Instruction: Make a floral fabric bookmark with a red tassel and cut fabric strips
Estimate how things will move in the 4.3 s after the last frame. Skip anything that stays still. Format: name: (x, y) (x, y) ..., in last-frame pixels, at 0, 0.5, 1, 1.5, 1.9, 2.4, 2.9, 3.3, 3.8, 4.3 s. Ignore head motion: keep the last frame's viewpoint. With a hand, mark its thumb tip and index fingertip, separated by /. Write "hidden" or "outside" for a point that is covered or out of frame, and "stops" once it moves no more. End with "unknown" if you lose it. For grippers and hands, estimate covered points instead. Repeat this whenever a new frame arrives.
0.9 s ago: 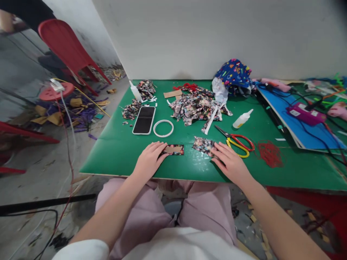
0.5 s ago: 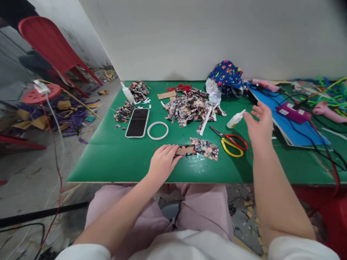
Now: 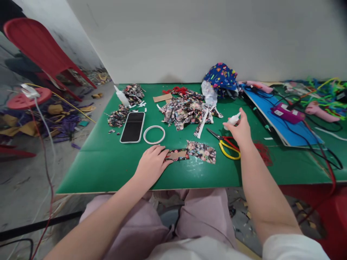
small glue bottle with yellow label: (233, 121) (192, 118) (179, 140) (154, 131) (172, 143) (172, 140) (161, 136) (156, 138) (170, 147) (173, 149)
left hand: (173, 160)/(169, 152) (163, 126)/(164, 113) (180, 147)/(179, 140) (156, 138)/(176, 149) (176, 152)/(188, 160) (159, 133)/(168, 126) (156, 133)/(164, 125) (165, 140)/(163, 132) (176, 140)/(176, 137) (175, 141)/(176, 138)
right hand: (223, 123)/(239, 109) (187, 125)/(190, 113) (176, 139)/(176, 131) (177, 130)/(172, 125) (172, 143)/(162, 139) (172, 141)/(165, 136) (175, 127)/(168, 131) (182, 120)/(175, 129) (178, 122)/(162, 134) (176, 123)/(161, 133)

